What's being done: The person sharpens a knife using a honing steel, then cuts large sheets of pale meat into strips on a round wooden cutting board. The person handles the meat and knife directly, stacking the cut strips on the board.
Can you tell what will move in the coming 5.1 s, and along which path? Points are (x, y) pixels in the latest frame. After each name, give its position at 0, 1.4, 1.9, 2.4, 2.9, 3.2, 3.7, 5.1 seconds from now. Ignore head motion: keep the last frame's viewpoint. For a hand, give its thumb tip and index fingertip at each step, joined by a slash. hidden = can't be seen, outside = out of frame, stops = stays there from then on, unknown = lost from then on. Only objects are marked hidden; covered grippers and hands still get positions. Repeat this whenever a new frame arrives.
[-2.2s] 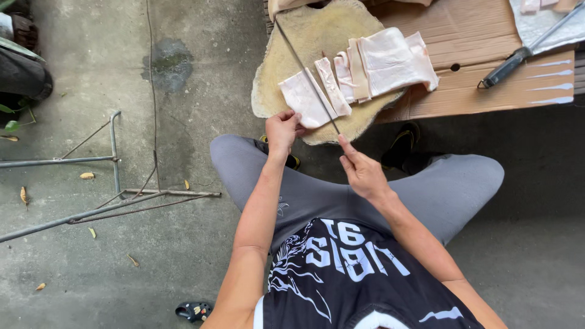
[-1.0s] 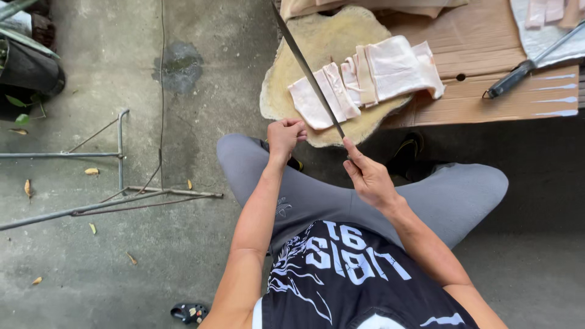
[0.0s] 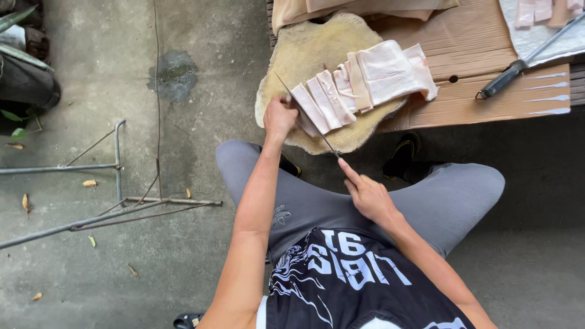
long machete-style knife: (313, 126) (447, 116) (549, 96) (474, 99) (450, 103) (395, 106) (339, 98) (337, 104)
rectangular pale meat sheet: (395, 71) (395, 71) (395, 71) (390, 74) (369, 84) (319, 117) (316, 114) (316, 119)
bunch of pale meat strips: (336, 93) (341, 116) outside hidden hidden hidden hidden hidden
left hand: (295, 109)/(285, 98) (332, 122)/(328, 109) outside (386, 71)/(351, 64) (340, 88)/(329, 87) (289, 122)/(285, 106) (280, 125)/(280, 115) (287, 122)/(289, 115)
right hand: (346, 183)/(341, 159) (432, 181)/(451, 156) (492, 173)/(532, 152) (450, 169)/(475, 142) (437, 175)/(457, 145) (399, 178)/(410, 147) (358, 163)/(359, 137) (356, 164)/(355, 141)

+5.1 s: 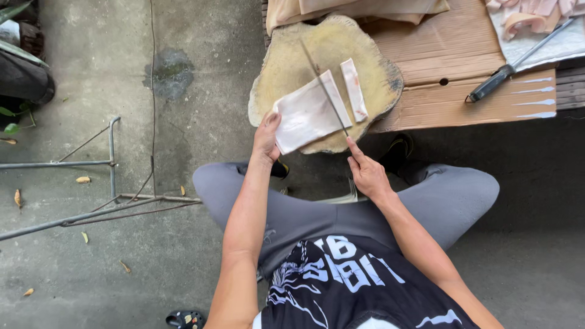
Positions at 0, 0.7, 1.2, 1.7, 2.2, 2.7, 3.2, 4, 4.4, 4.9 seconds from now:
long machete-style knife: (330, 99) (336, 98) (335, 93) (333, 98) (325, 101) (367, 82) (336, 109) (322, 104) (352, 83) (324, 101)
rectangular pale meat sheet: (309, 113) (308, 110) (303, 111) (304, 114) (309, 113) (312, 113) (302, 117) (298, 115) (309, 97) (310, 107)
bunch of pale meat strips: (353, 90) (353, 90) (353, 90) (353, 90) (353, 90) (353, 90) (353, 90) (353, 90) (362, 74) (355, 72)
left hand: (279, 116)/(281, 109) (276, 115)/(280, 110) (273, 111)/(276, 103) (275, 115)/(278, 108) (283, 114)/(285, 106) (283, 113)/(285, 104) (280, 111)/(282, 104) (271, 112)/(271, 103) (296, 109)/(292, 106) (296, 125)/(295, 113)
right hand: (349, 160)/(348, 136) (352, 162)/(354, 138) (363, 162)/(364, 135) (352, 164)/(353, 139) (347, 165)/(346, 141) (369, 170)/(380, 153) (357, 164)/(357, 138) (348, 164)/(346, 141) (370, 152)/(373, 127) (347, 166)/(347, 141)

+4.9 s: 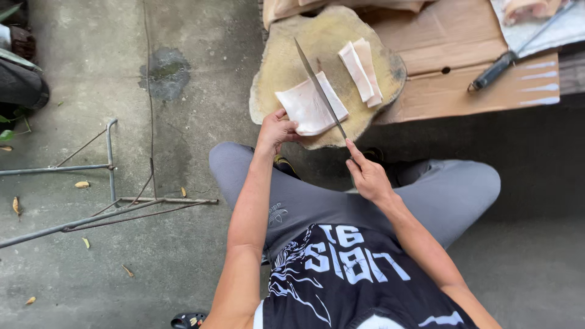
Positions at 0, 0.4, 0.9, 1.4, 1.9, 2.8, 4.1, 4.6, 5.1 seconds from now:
long machete-style knife: (324, 98) (375, 85) (346, 84) (317, 78) (324, 95) (312, 106) (542, 28) (527, 18) (488, 17)
bunch of pale meat strips: (361, 71) (361, 71) (355, 77) (354, 76) (354, 76) (354, 76) outside hidden hidden
left hand: (296, 123)/(296, 111) (295, 121)/(287, 108) (302, 122)/(295, 108) (303, 116)/(302, 116) (308, 116)/(307, 117) (300, 118)/(301, 122) (417, 50)/(409, 42) outside outside
right hand: (348, 163)/(348, 138) (368, 173)/(387, 158) (363, 156)/(366, 132) (348, 157)/(349, 129) (347, 159)/(346, 137) (339, 167)/(337, 143) (482, 122)/(519, 98) (471, 118)/(505, 93) (453, 120)/(481, 90)

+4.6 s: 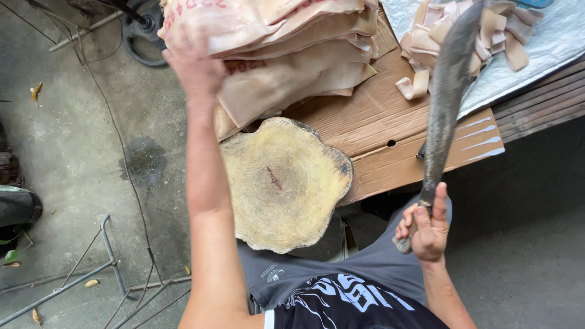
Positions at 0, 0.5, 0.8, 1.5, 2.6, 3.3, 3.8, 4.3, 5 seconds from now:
long machete-style knife: (442, 119) (406, 131) (444, 126) (447, 166) (324, 163) (389, 207) (310, 165) (296, 181) (298, 180)
long pale meat sheet: (251, 20) (228, 50) (313, 61) (311, 139) (305, 178) (299, 176) (270, 191) (272, 192) (262, 193)
left hand: (208, 60)/(203, 26) (198, 43)/(215, 40) (272, 31)/(281, 37) (254, 136)/(254, 142) (249, 227)/(248, 210) (241, 210)/(241, 201) (236, 214)/(236, 203) (245, 208)/(244, 199) (242, 215)/(242, 205)
right hand: (420, 212)/(443, 186) (402, 222)/(419, 194) (424, 219)/(448, 191) (432, 249)/(454, 222) (360, 239)/(360, 211) (372, 283)/(395, 279) (340, 222)/(338, 197) (329, 238)/(325, 214) (335, 228)/(328, 211)

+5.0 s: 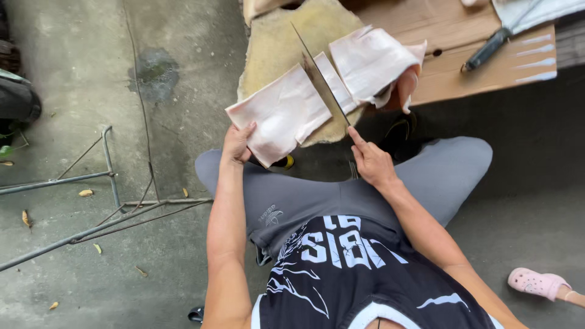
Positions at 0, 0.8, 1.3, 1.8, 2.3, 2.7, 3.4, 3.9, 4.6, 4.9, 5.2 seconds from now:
long machete-style knife: (326, 91) (326, 70) (323, 91) (315, 90) (388, 86) (338, 93) (305, 78) (304, 99) (330, 85) (317, 97) (356, 88)
long pale meat sheet: (282, 111) (294, 111) (288, 110) (293, 112) (295, 111) (292, 121) (290, 111) (286, 119) (302, 119) stops
left hand: (259, 129)/(259, 120) (268, 118)/(267, 109) (268, 118)/(268, 108) (278, 114)/(276, 104) (276, 112)/(274, 100) (278, 116)/(275, 102) (275, 104)/(271, 96) (270, 107)/(265, 98) (279, 135)/(269, 127) (280, 126)/(277, 121) (275, 124)/(274, 121)
right hand: (354, 149)/(351, 129) (354, 157)/(358, 127) (350, 150)/(347, 128) (339, 156)/(338, 131) (369, 183)/(392, 172) (356, 141)/(356, 118) (341, 158)/(340, 129) (329, 155)/(327, 131) (358, 158)/(359, 132) (343, 161)/(341, 137) (367, 172)/(379, 152)

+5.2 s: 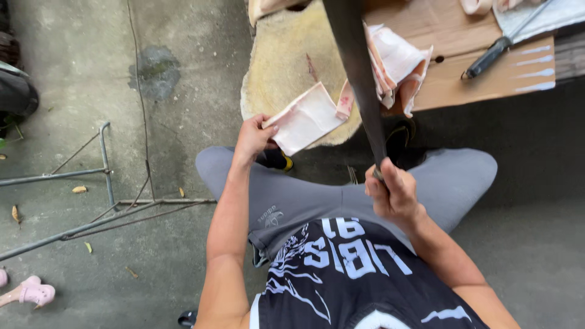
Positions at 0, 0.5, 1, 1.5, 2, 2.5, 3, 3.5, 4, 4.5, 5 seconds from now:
long machete-style knife: (363, 91) (348, 85) (313, 85) (315, 104) (309, 97) (370, 104) (321, 100) (308, 96) (304, 107) (304, 103) (420, 91)
left hand: (278, 125)/(278, 121) (281, 116)/(280, 109) (280, 113)/(278, 109) (275, 110)/(273, 108) (285, 112)/(284, 106) (286, 114)/(286, 111) (286, 113)/(286, 113) (280, 126)/(280, 126) (300, 116)/(288, 109) (310, 119)/(303, 114) (362, 111)/(383, 77)
right hand: (371, 175)/(384, 156) (361, 150)/(363, 125) (346, 160)/(346, 133) (340, 160)/(337, 137) (340, 167)/(338, 143) (365, 189)/(383, 170) (344, 163)/(343, 138) (341, 178)/(338, 167) (333, 171)/(331, 145) (335, 166)/(333, 140) (416, 166)/(433, 138)

